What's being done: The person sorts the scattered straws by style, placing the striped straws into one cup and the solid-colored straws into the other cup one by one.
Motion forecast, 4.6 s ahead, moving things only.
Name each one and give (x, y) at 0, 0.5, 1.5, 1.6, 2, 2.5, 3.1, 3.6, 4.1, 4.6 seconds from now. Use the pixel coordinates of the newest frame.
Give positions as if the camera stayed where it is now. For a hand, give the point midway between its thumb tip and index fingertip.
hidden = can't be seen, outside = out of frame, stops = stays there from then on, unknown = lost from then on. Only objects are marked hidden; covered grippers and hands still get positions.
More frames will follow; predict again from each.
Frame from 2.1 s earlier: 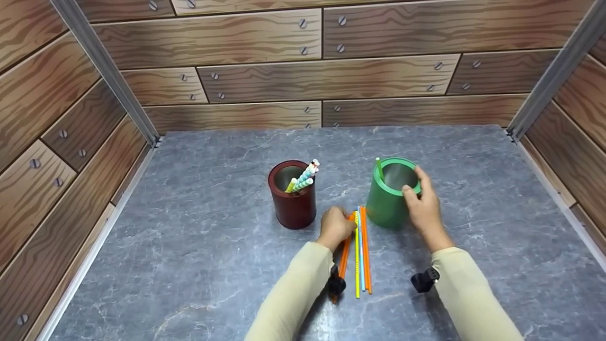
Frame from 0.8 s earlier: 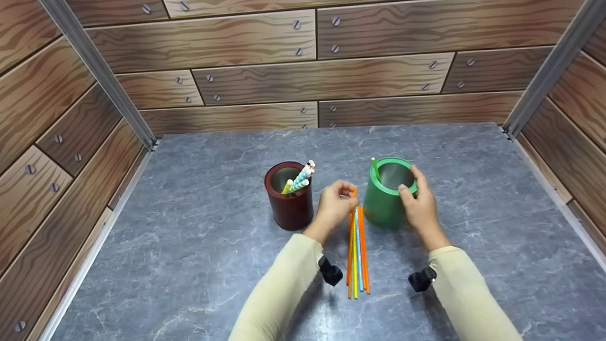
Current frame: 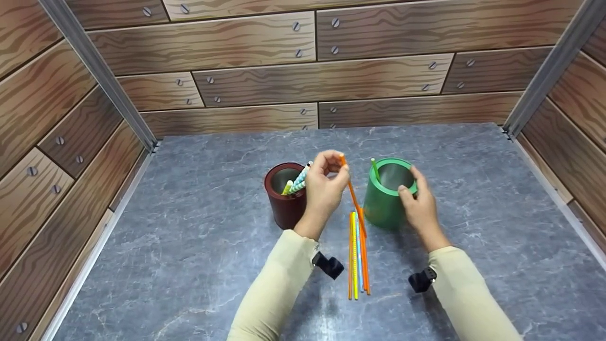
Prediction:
orange straw: (355, 199) (358, 172) (381, 183) (382, 183) (386, 186) stops
left hand: (352, 168) (341, 158) (375, 180) (377, 182) (378, 186) (364, 193) (358, 222) (357, 229) stops

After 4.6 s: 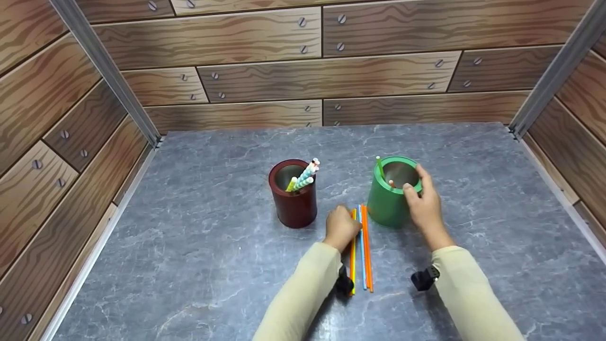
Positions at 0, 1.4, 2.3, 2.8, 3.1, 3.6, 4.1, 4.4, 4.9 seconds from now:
orange straw: (352, 254) (357, 228) (362, 185) (365, 169) (370, 169) (378, 177) (402, 184) stops
left hand: (361, 226) (358, 195) (359, 161) (353, 160) (360, 166) (372, 176) (377, 186) (375, 193) (365, 211)

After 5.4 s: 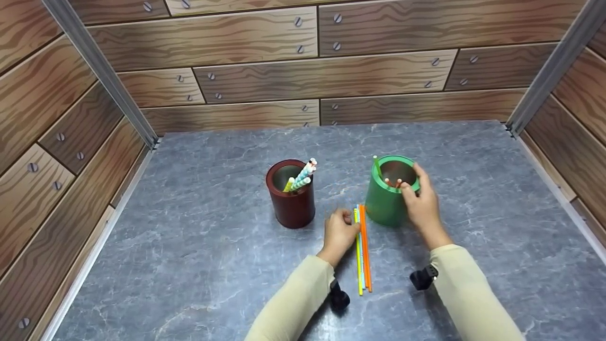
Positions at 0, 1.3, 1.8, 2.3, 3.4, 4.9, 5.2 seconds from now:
blue straw: (362, 247) (362, 247) (357, 246) (355, 244) (351, 227) (355, 172) (365, 172)
left hand: (362, 223) (367, 227) (363, 227) (361, 224) (353, 205) (353, 174) (365, 176)

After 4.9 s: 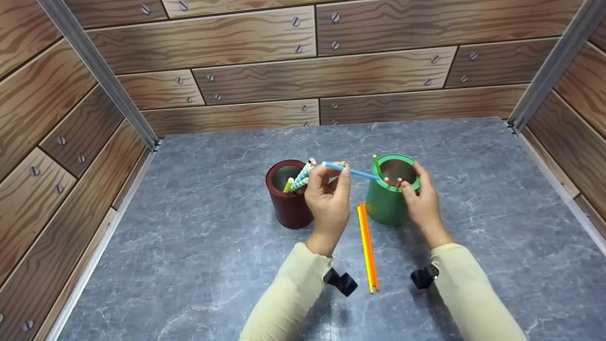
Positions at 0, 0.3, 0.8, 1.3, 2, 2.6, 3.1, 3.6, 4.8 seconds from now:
blue straw: (354, 171) (364, 171) (374, 177) (383, 183) stops
yellow straw: (365, 249) (365, 249) (365, 249) (365, 249) (365, 249) (365, 249) (365, 249) (362, 250) (347, 242)
left hand: (352, 173) (364, 175) (376, 181) (381, 190) (368, 204) (368, 221) (368, 228) (370, 233) (366, 224)

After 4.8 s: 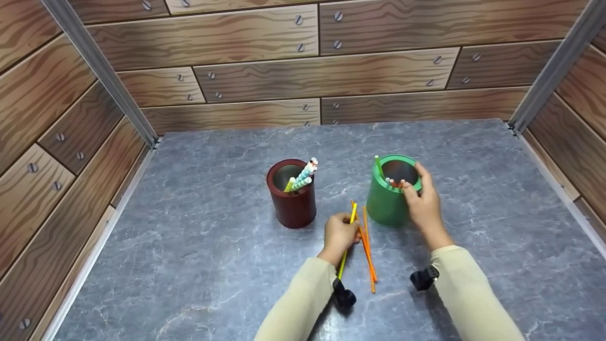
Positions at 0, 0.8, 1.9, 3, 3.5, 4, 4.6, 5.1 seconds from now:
yellow straw: (347, 242) (347, 228) (353, 191) (363, 176) (369, 183) (393, 183) stops
orange straw: (366, 245) (332, 244) stops
left hand: (366, 225) (365, 203) (353, 179) (361, 179) (368, 180) (368, 185) (349, 204) (339, 218)

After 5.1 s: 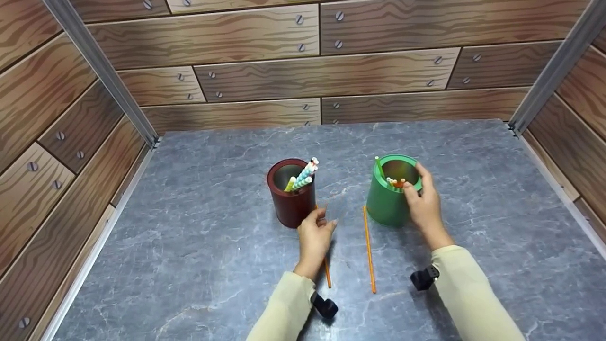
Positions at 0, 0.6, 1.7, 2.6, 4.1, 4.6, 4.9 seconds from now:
orange straw: (326, 258) (330, 247) (343, 246) (334, 244) (341, 228) (354, 200) hidden
left hand: (339, 218) (333, 227) (349, 222) (347, 225) (344, 210) (346, 194) (346, 186)

